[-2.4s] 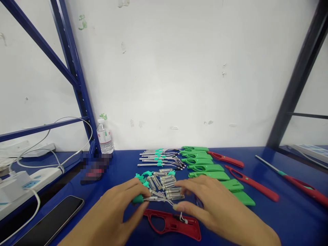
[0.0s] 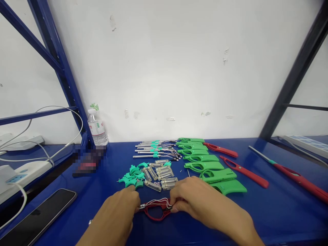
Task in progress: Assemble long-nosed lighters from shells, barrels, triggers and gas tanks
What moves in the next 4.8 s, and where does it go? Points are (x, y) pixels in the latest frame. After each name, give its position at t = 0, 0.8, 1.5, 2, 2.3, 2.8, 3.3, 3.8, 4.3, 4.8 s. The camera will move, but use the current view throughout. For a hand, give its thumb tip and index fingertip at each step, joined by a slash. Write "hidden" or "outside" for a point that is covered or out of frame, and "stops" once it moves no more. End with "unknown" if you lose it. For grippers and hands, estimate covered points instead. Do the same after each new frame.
metal barrel with teal collar and wires: (141, 206) (140, 209) (134, 205) (138, 204) (101, 213) (110, 202) stops
red lighter shell half: (164, 208) (165, 208) (167, 204) (168, 204) (169, 205) stops
teal plastic trigger: hidden hidden hidden (146, 190) (157, 209) (160, 204) (162, 203) stops
right hand: (171, 209)/(172, 213) (172, 209)/(172, 213) (175, 207)/(175, 209) (177, 202)/(178, 206) (177, 202)/(179, 206) (177, 201)/(180, 205) (177, 201)/(180, 205) (174, 201)/(178, 206) stops

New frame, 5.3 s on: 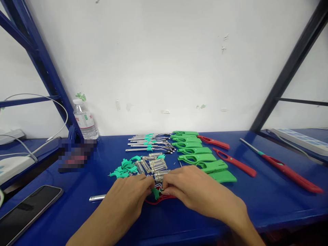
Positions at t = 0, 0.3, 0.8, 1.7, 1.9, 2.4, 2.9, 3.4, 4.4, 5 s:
left hand: (145, 187)/(148, 195) (146, 187)/(150, 195) (145, 184)/(151, 190) (147, 186)/(153, 193) (147, 185)/(152, 192) (152, 192)/(156, 194) (150, 193)/(154, 195) (148, 193)/(154, 195) stops
right hand: (166, 190)/(171, 196) (166, 191)/(171, 196) (165, 189)/(169, 193) (167, 194)/(170, 196) (166, 194)/(170, 196) (168, 189)/(171, 193) (173, 186)/(172, 194) (170, 189)/(169, 194) (171, 188)/(170, 193) (175, 183)/(170, 193)

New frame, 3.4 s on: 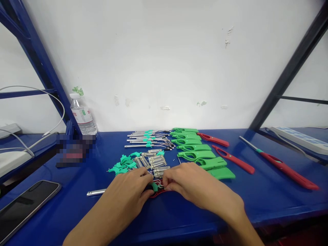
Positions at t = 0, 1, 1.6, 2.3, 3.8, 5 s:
metal barrel with teal collar and wires: (97, 193) (97, 193) (97, 192) (99, 191) (98, 192) (136, 190)
left hand: (147, 188)/(153, 190) (148, 189)/(153, 189) (146, 189)/(154, 190) (144, 185)/(152, 189) (144, 184)/(150, 190) (137, 169)/(146, 174)
right hand: (169, 185)/(168, 190) (170, 184)/(169, 188) (174, 179)/(169, 188) (171, 183)/(169, 193) (166, 187)/(161, 192) (169, 178)/(167, 177)

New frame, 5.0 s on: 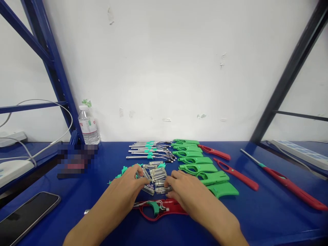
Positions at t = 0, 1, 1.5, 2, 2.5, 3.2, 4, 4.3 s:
clear gas tank: (148, 190) (145, 195) (141, 196) hidden hidden hidden hidden hidden
small white plastic lever: hidden (147, 188) (147, 188) hidden hidden hidden hidden (147, 177)
left hand: (138, 182)/(147, 187) (139, 181)/(149, 184) (140, 184)/(147, 187) (144, 186)/(148, 191) (141, 185)/(144, 190) (140, 183)/(144, 188) (141, 186)/(144, 191) (145, 178)/(149, 178)

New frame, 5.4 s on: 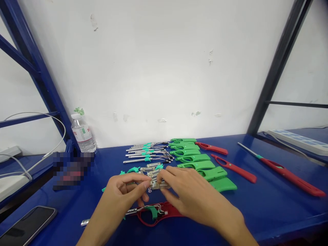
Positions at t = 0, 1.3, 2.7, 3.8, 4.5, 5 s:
metal barrel with teal collar and wires: (131, 211) (131, 211) (131, 211) (95, 220) stops
clear gas tank: (160, 183) (157, 184) (171, 183) (158, 203) (157, 203) (156, 206)
small white plastic lever: (152, 182) (151, 184) (165, 179) (154, 205) (154, 206) (153, 209)
left hand: (155, 180)/(153, 184) (153, 184)/(135, 196) (159, 194)/(160, 197) (150, 219)/(153, 214) (150, 220)/(153, 211) (149, 220)/(152, 188)
right hand: (163, 188)/(164, 190) (179, 187)/(160, 189) (171, 186)/(173, 191) (165, 204)/(163, 208) (169, 195)/(164, 209) (165, 193)/(161, 208)

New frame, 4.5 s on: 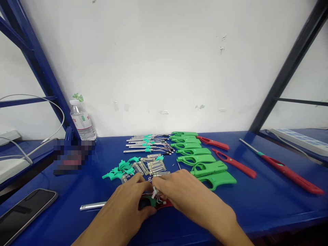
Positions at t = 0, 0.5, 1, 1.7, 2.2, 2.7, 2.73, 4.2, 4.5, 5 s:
metal barrel with teal collar and wires: (94, 206) (95, 204) (96, 205) (101, 201) (102, 201) (101, 204) (101, 204) (102, 202) stops
teal plastic trigger: (153, 202) (155, 202) (156, 203) (159, 203) stops
left hand: (148, 207)/(152, 199) (147, 207)/(152, 177) (147, 208)/(155, 175) (148, 208)/(154, 172) (148, 207)/(158, 180) (148, 201)/(151, 200) (148, 201)/(151, 200) (147, 193)/(151, 198) (146, 193)/(149, 200) (147, 192)/(152, 199)
right hand: (169, 185)/(163, 198) (165, 183)/(160, 197) (160, 184)/(157, 196) (160, 182)/(155, 191) (160, 181)/(156, 193) (161, 182)/(157, 193) (161, 182)/(157, 193) (163, 181)/(158, 191) stops

